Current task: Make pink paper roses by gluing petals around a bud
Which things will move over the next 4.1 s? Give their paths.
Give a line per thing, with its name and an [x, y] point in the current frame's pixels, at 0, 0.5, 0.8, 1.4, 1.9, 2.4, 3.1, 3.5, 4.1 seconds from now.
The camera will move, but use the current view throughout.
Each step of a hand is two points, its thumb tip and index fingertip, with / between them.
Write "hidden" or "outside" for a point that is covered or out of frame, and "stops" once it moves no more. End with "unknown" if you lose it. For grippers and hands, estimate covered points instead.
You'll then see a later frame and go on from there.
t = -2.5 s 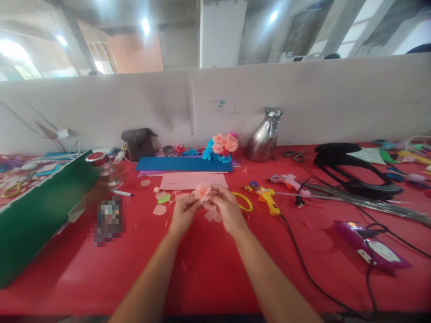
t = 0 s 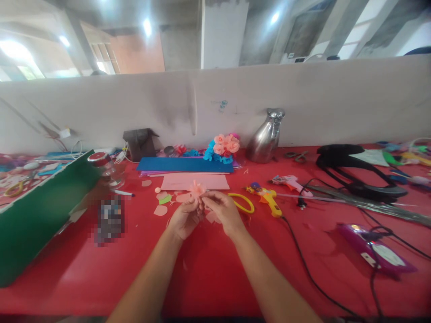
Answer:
pink paper rose: [197, 192] [204, 195] [205, 197] [204, 195] [203, 196] [207, 198] [206, 198] [200, 193] [204, 197]
left hand: [201, 201]/[200, 201] [202, 199]/[204, 200] [201, 200]/[204, 199] [200, 200]/[202, 201] [201, 200]/[203, 200] [202, 202]/[206, 204] [202, 204]/[206, 207] [198, 202]/[201, 205] [195, 203]/[200, 206]
right hand: [202, 197]/[201, 198] [213, 190]/[207, 192] [209, 195]/[206, 195] [215, 191]/[214, 191] [209, 192]/[207, 196] [210, 191]/[207, 194] [211, 194]/[210, 194] [219, 190]/[218, 188] [210, 192]/[210, 200]

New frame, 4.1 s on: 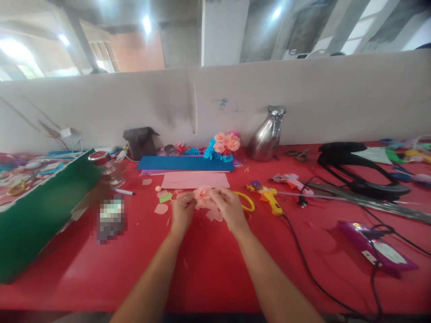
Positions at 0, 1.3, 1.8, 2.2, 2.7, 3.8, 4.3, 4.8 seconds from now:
left hand: [196, 201]/[200, 204] [203, 199]/[203, 201] stops
right hand: [210, 190]/[210, 198] [208, 200]/[206, 194] [204, 199]/[201, 198] [209, 197]/[206, 197] [212, 189]/[212, 187] [209, 195]/[209, 196] [209, 194]/[208, 196] [210, 190]/[211, 193]

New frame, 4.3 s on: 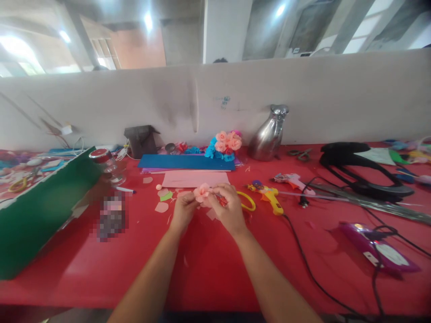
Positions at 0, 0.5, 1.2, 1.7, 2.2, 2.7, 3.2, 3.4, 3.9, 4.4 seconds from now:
pink paper rose: [203, 193] [204, 194] [206, 195] [205, 196] [206, 196] [198, 190] [195, 187] [197, 189] [194, 186] [191, 186]
large scissors with yellow and red handles: [244, 197] [244, 197] [244, 197] [244, 197] [244, 197] [244, 197] [244, 197] [244, 197] [230, 198] [229, 208]
left hand: [204, 199]/[205, 203] [204, 200]/[205, 202] [205, 200]/[209, 200] [205, 200]/[209, 200] [205, 199]/[209, 201] [201, 196]/[200, 201] [200, 194]/[200, 200] [200, 195]/[200, 200] [197, 192]/[199, 196] [195, 191]/[195, 197]
right hand: [210, 193]/[209, 195] [211, 189]/[212, 192] [214, 190]/[213, 195] [216, 190]/[215, 196] [217, 188]/[215, 195] [228, 199]/[226, 196] [207, 195]/[204, 197] [207, 197]/[204, 192] [244, 213]/[236, 201] [234, 220]/[236, 200]

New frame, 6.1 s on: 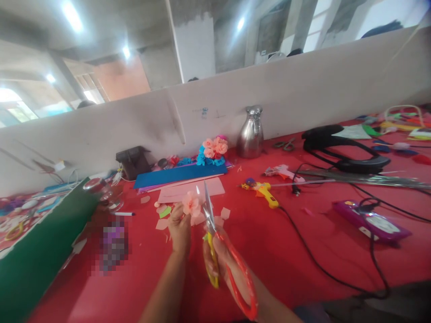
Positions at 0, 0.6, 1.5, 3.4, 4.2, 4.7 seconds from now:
large scissors with yellow and red handles: [215, 239] [215, 238] [216, 237] [235, 241] [241, 248] [252, 260]
right hand: [213, 237]/[208, 244] [213, 232]/[209, 240] [215, 231]/[209, 241] [230, 238]/[228, 250] [239, 242]/[238, 255] [261, 264]/[246, 255]

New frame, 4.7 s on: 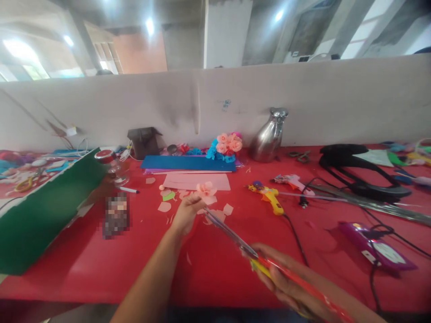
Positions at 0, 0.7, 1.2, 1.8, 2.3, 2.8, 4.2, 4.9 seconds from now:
large scissors with yellow and red handles: [259, 258] [259, 246] [259, 246] [258, 221] [247, 208] [259, 216] stops
left hand: [210, 200]/[209, 202] [210, 207]/[208, 207] [209, 209]/[209, 208] [205, 198]/[206, 196] [203, 198]/[204, 192] [204, 196]/[205, 198] [207, 197]/[207, 198] [207, 199]/[208, 196]
right hand: [266, 264]/[248, 252] [258, 247]/[242, 236] [254, 249]/[241, 239] [254, 226]/[252, 215] [249, 212]/[244, 206] [211, 196]/[208, 195] [220, 196]/[217, 184] [222, 186]/[212, 199]

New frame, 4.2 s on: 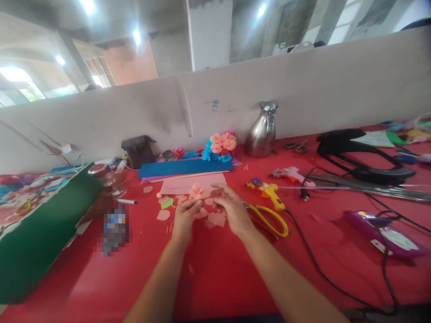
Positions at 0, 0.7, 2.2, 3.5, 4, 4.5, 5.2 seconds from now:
yellow hot glue gun: [269, 191] [269, 191] [284, 178] [226, 204] stops
left hand: [203, 201]/[204, 202] [203, 204]/[204, 200] [195, 196]/[198, 194] [194, 198]/[199, 195] stops
right hand: [215, 199]/[212, 187] [216, 189]/[207, 202] [268, 182]/[272, 183] [221, 212]/[220, 209] stops

